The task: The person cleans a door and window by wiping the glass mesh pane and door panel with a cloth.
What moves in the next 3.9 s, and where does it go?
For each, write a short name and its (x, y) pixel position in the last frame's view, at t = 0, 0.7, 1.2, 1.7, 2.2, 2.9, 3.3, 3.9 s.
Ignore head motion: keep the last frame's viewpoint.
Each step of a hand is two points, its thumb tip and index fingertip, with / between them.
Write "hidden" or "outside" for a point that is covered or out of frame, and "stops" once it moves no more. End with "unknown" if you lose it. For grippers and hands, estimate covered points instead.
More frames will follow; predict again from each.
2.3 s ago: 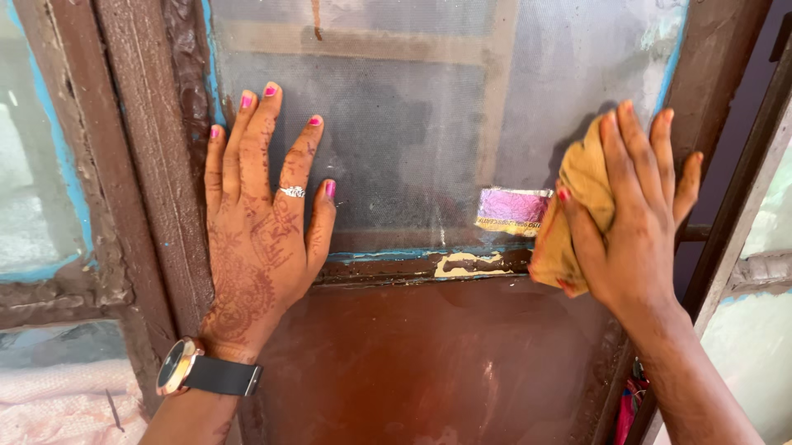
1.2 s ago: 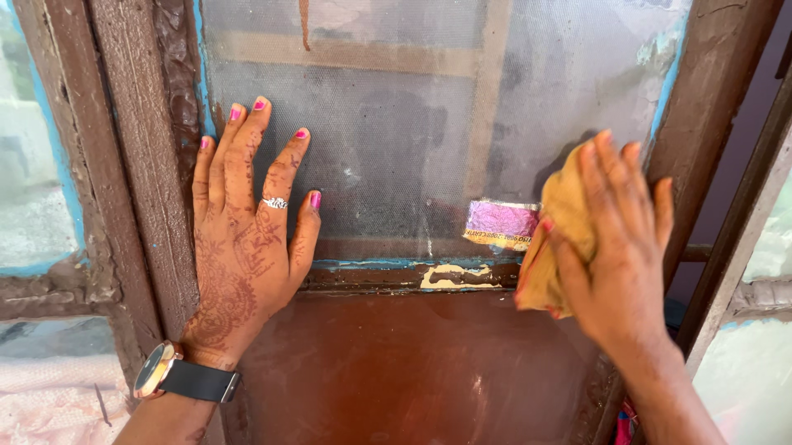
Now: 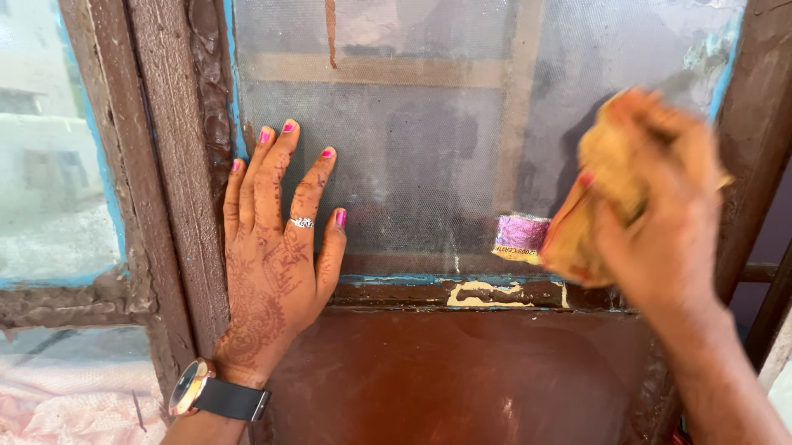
yellow-brown cleaning cloth: (619, 188) (640, 176) (577, 207) (535, 175) (566, 125) (594, 148) (631, 146) (644, 141)
left hand: (336, 215)/(329, 149) (338, 217)/(328, 154) (337, 221)/(327, 156) (335, 224)/(328, 162) (340, 245)/(329, 177) (342, 252)/(332, 181) (345, 253)/(336, 182) (342, 259)/(340, 189)
right hand: (595, 177)/(617, 105) (625, 167)/(649, 95) (551, 200)/(562, 127) (480, 175)/(532, 88) (475, 144)/(583, 5) (535, 147)/(601, 40) (585, 139)/(642, 45) (604, 128)/(647, 34)

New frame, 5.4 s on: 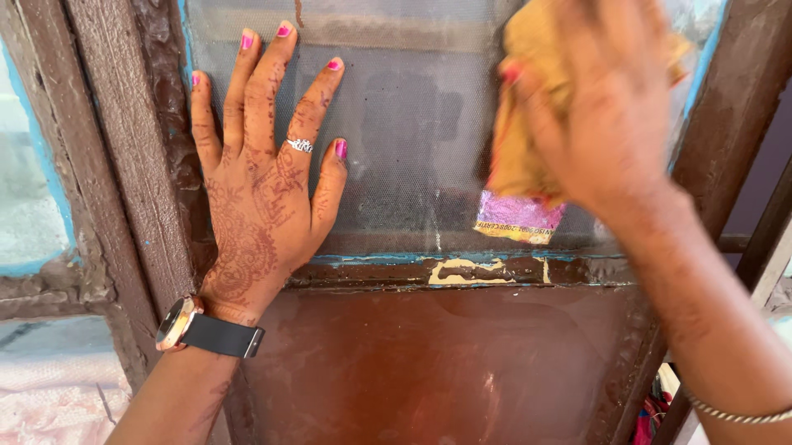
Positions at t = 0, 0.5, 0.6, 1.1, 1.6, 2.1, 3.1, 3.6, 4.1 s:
yellow-brown cleaning cloth: (563, 96) (606, 107) (585, 89) (605, 139) (547, 191) (542, 128) (620, 126) (547, 174) (495, 157)
left hand: (337, 151)/(336, 68) (333, 144)/(330, 58) (330, 146)/(330, 61) (334, 148)/(329, 61) (332, 149)/(327, 62) (327, 149)/(322, 66) stops
right hand: (523, 70)/outside (554, 98)/(596, 9) (530, 62)/outside (556, 129)/(602, 29) (490, 201)/(507, 104) (467, 138)/(517, 20) (580, 101)/(637, 10) (505, 165)/(530, 64) (448, 155)/(469, 61)

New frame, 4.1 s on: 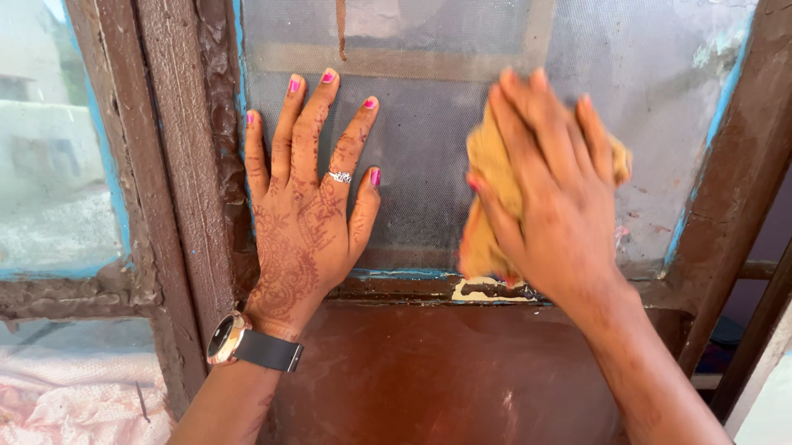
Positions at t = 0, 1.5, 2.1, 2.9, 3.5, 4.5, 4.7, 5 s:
yellow-brown cleaning cloth: (526, 185) (567, 199) (583, 206) (623, 137) (635, 140) (565, 188) (615, 188) (607, 132)
right hand: (481, 181)/(505, 100) (533, 193)/(555, 111) (540, 191)/(568, 109) (592, 119)/(638, 26) (601, 123)/(650, 31) (521, 184)/(534, 103) (568, 183)/(584, 99) (563, 106)/(610, 21)

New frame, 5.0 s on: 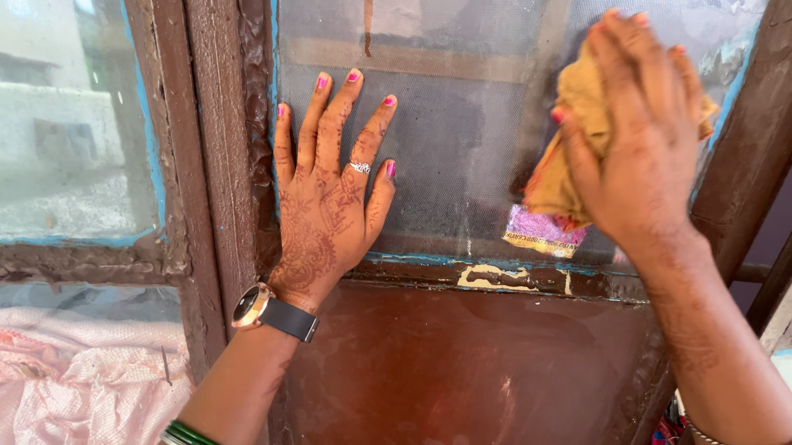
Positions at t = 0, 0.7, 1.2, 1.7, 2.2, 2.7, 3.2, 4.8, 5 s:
yellow-brown cleaning cloth: (600, 133) (561, 201) (613, 131) (655, 125) (570, 231) (552, 125) (466, 216) (498, 133) (506, 135)
left hand: (387, 168)/(392, 98) (385, 171)/(391, 102) (388, 170)/(393, 102) (387, 170)/(389, 101) (387, 170)/(389, 101) (390, 171)/(393, 103) (390, 170)/(393, 104) (506, 178)/(506, 80) (506, 179)/(497, 105)
right hand: (561, 109)/(603, 34) (523, 195)/(543, 125) (578, 106)/(626, 35) (622, 106)/(671, 25) (525, 233)/(538, 158) (511, 99)/(550, 20) (424, 212)/(429, 141) outside (482, 0)/(453, 6)

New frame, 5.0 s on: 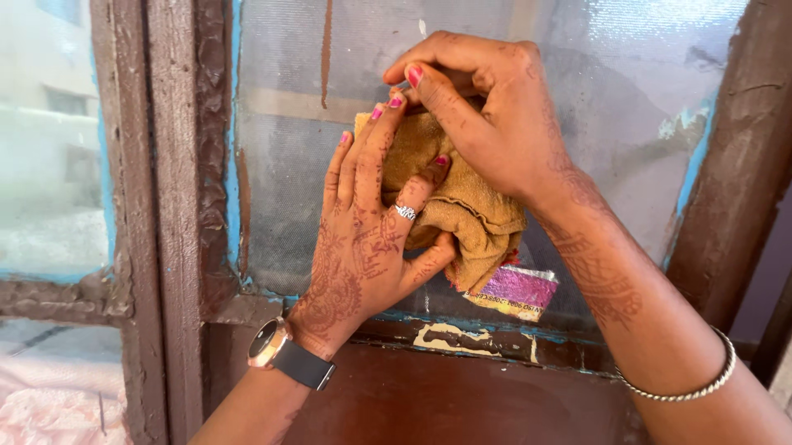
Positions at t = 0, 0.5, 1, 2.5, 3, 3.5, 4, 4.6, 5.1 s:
yellow-brown cleaning cloth: (448, 192) (448, 200) (315, 182) (381, 286) (347, 250) (310, 218) (295, 215) (290, 218) (314, 222)
left hand: (454, 233)/(442, 162) (452, 231)/(425, 164) (315, 227)/(264, 157) (434, 345)/(404, 249) (388, 292)/(342, 211) (321, 253)/(283, 176) (302, 249)/(268, 171) (288, 252)/(264, 185) (310, 255)/(309, 190)
right hand: (419, 70)/(395, 73) (425, 128)/(397, 95) (446, 136)/(411, 93) (427, 174)/(376, 94) (420, 178)/(368, 97) (418, 176)/(371, 97) (422, 180)/(372, 99) (409, 178)/(369, 104) (412, 176)/(372, 102)

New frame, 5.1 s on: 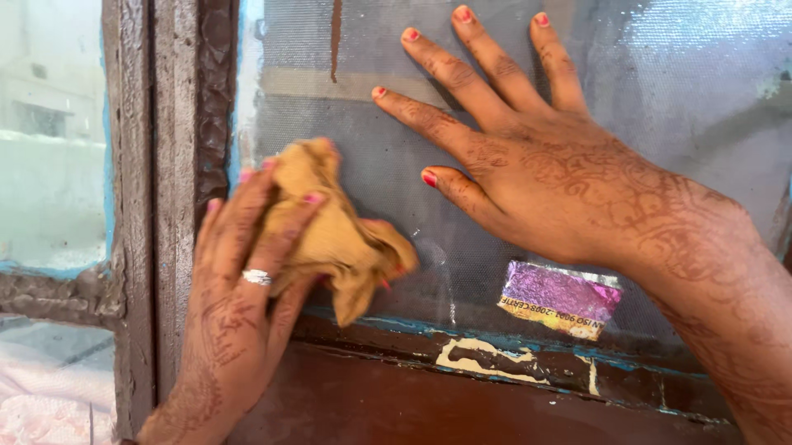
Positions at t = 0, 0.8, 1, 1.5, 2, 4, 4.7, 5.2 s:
yellow-brown cleaning cloth: (324, 232) (397, 297) (316, 221) (354, 247) (318, 209) (435, 109) (395, 157) (374, 163)
left hand: (322, 270)/(318, 196) (393, 334)/(406, 271) (308, 256)/(288, 184) (344, 285)/(341, 214) (317, 248)/(290, 170) (328, 174)/(295, 105) (315, 187)/(291, 119) (312, 195)/(286, 128)
right hand: (432, 178)/(386, 96) (430, 178)/(383, 94) (430, 179)/(386, 96) (432, 180)/(387, 92) (428, 182)/(384, 91) (447, 153)/(438, 52) (413, 207)/(392, 103) (404, 195)/(383, 111)

